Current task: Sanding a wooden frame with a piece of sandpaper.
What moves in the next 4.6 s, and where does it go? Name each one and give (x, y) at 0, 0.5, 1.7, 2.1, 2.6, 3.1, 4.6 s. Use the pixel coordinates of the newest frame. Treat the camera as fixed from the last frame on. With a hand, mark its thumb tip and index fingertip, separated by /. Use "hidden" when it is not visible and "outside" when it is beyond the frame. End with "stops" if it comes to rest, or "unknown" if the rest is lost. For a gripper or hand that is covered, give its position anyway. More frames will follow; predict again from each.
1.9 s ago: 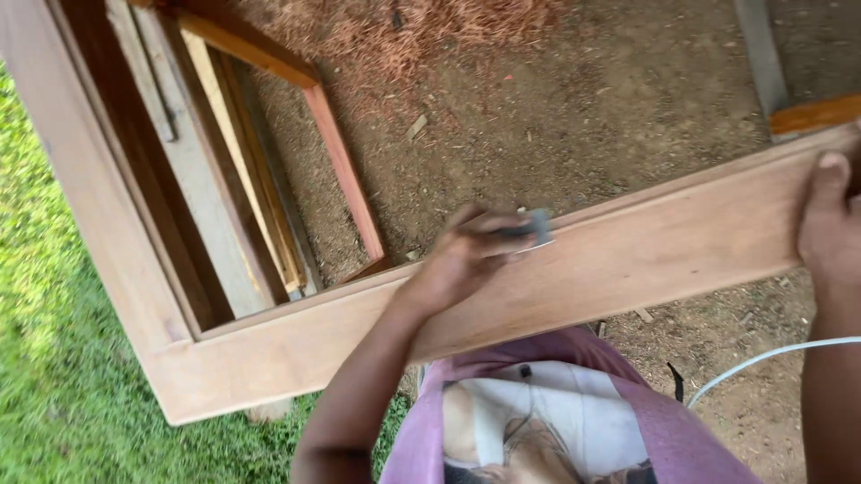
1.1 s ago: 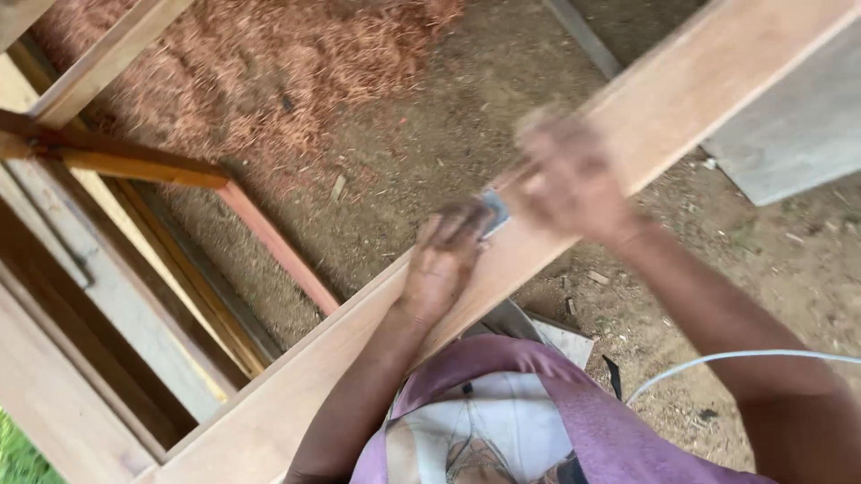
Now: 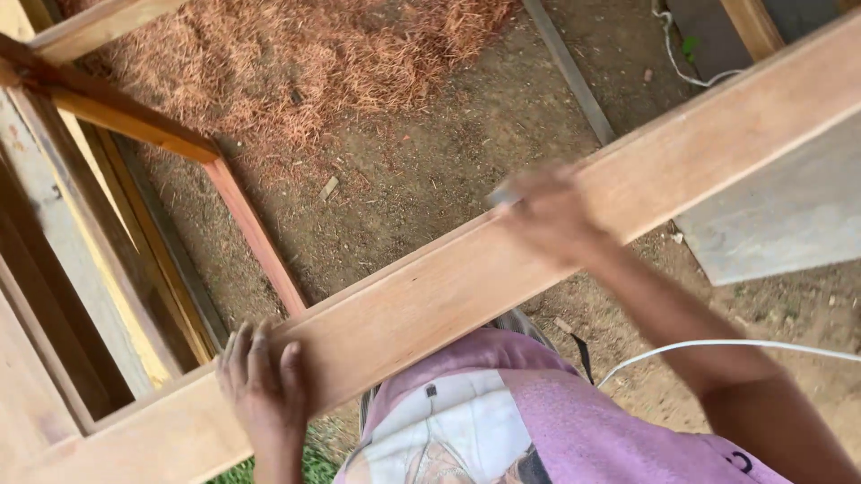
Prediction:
folded gray sandpaper: (511, 195) (706, 164) (688, 259) outside (684, 277) (596, 257) (782, 193)
left hand: (292, 348)/(263, 326) (348, 351)/(323, 335) (359, 353)/(343, 343) (380, 349)/(360, 337) (407, 333)/(378, 321) (323, 380)/(270, 359) (461, 318)/(415, 298)
right hand: (492, 220)/(494, 205) (698, 187)/(694, 161) (694, 299)/(672, 229) outside (682, 322)/(664, 242) (582, 293)/(588, 221) (772, 205)/(762, 175)

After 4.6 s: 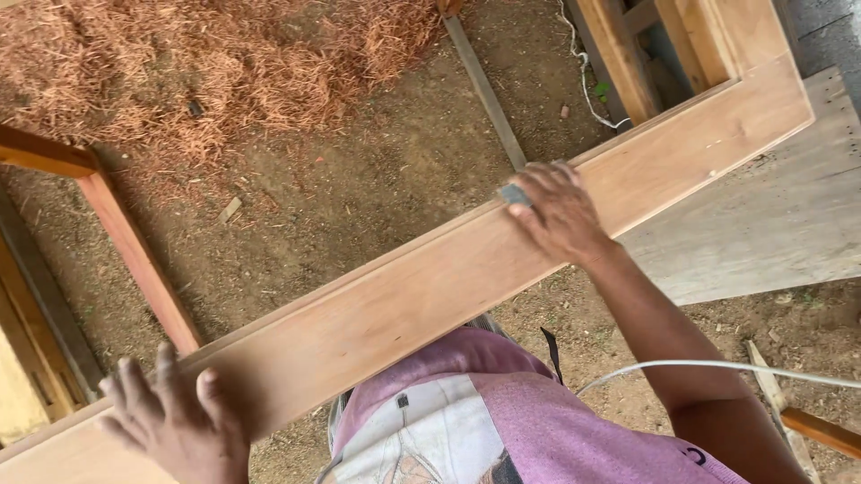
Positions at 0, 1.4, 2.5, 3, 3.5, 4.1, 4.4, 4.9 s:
folded gray sandpaper: (519, 194) (654, 97) (628, 191) (624, 180) (594, 207) (771, 156) (731, 182) (777, 167)
left hand: (204, 368)/(157, 353) (204, 473)/(187, 450) (512, 228)/(506, 198) (618, 188)/(619, 180) (590, 217)/(581, 201) (745, 153)/(754, 145) (710, 178)/(712, 173) (749, 171)/(763, 149)
right hand: (506, 207)/(510, 177) (639, 113)/(633, 100) (621, 221)/(617, 164) (844, 160)/outside (849, 120)/(856, 121) (833, 153)/(848, 151) (837, 171)/(858, 166) (828, 169)/(848, 168)

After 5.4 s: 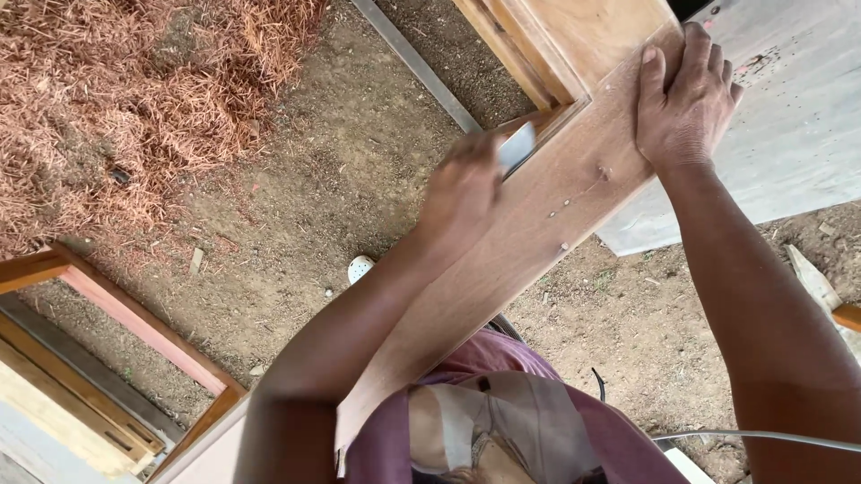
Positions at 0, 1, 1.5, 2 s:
folded gray sandpaper: (514, 148) (367, 285) (526, 88) (530, 81)
left hand: (478, 165)/(491, 145) (339, 303)/(348, 296) (503, 111)/(504, 91) (501, 105)/(505, 82)
right hand: (650, 56)/(691, 27) (589, 33)/outside (590, 36)/(622, 5) (597, 32)/(627, 1)

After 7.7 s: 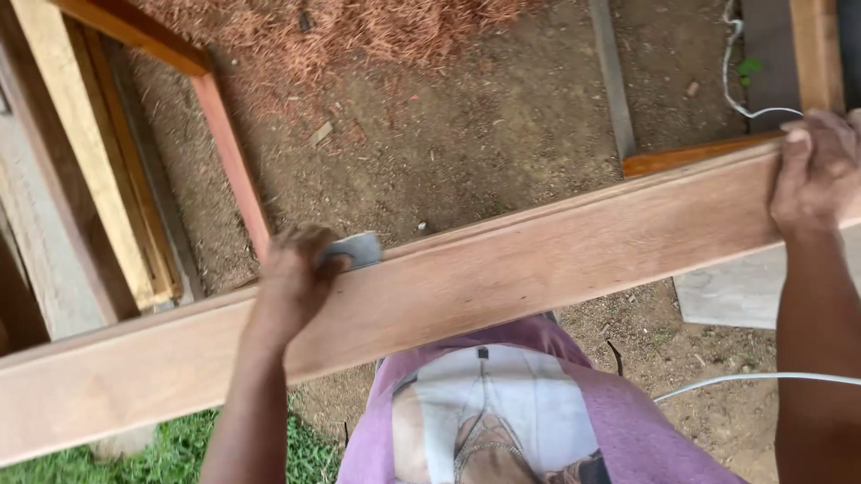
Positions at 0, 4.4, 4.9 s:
folded gray sandpaper: (351, 251) outside outside
left hand: (342, 257)/(339, 249) outside outside

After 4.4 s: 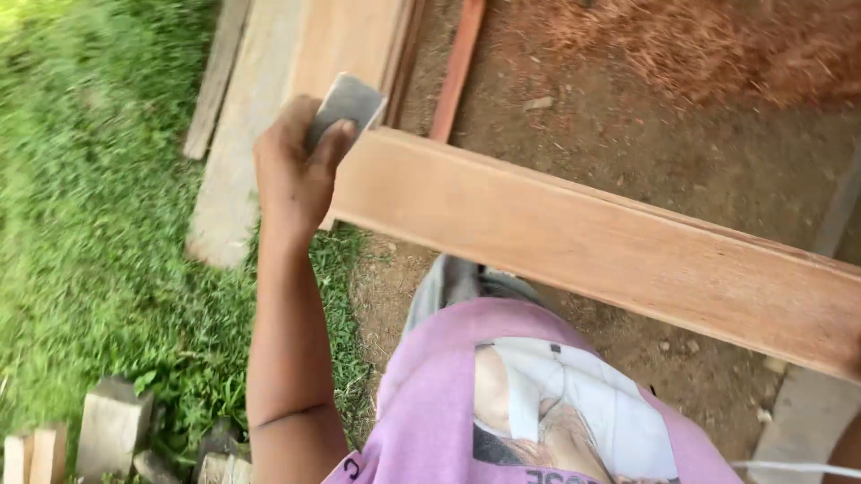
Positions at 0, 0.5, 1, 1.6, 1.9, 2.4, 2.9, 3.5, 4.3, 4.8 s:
folded gray sandpaper: (344, 113) (251, 285) (173, 313) (152, 240) (187, 185) (279, 101) (273, 105) outside outside outside
left hand: (347, 137)/(337, 137) (253, 284)/(255, 276) (173, 312)/(175, 298) (151, 247)/(159, 228) (187, 203)/(191, 171) (262, 133)/(280, 86) (236, 133)/(296, 81) outside outside outside

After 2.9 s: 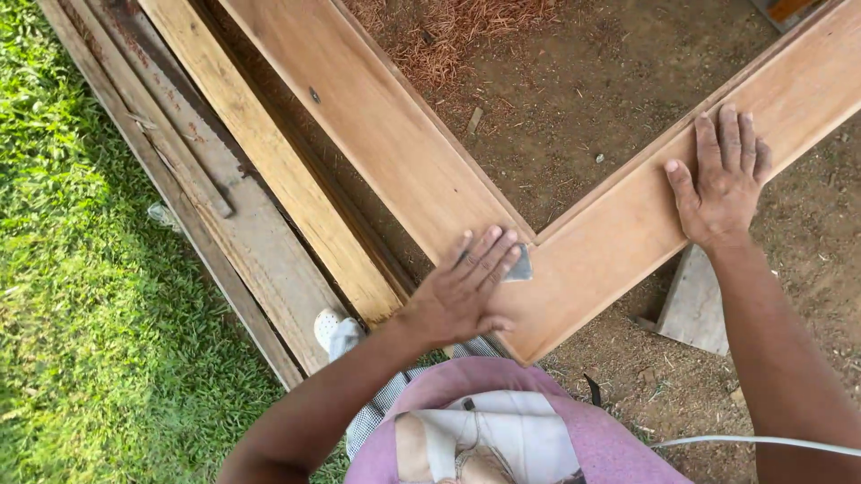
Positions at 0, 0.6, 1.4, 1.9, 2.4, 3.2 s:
folded gray sandpaper: (509, 262) outside outside outside outside (484, 139)
left hand: (509, 313)/(502, 227) (429, 40)/outside (341, 10)/outside outside (333, 12)/outside (468, 131)/(486, 147)
right hand: (666, 160)/(702, 115) (628, 128)/(680, 105) (614, 123)/(643, 102) unknown

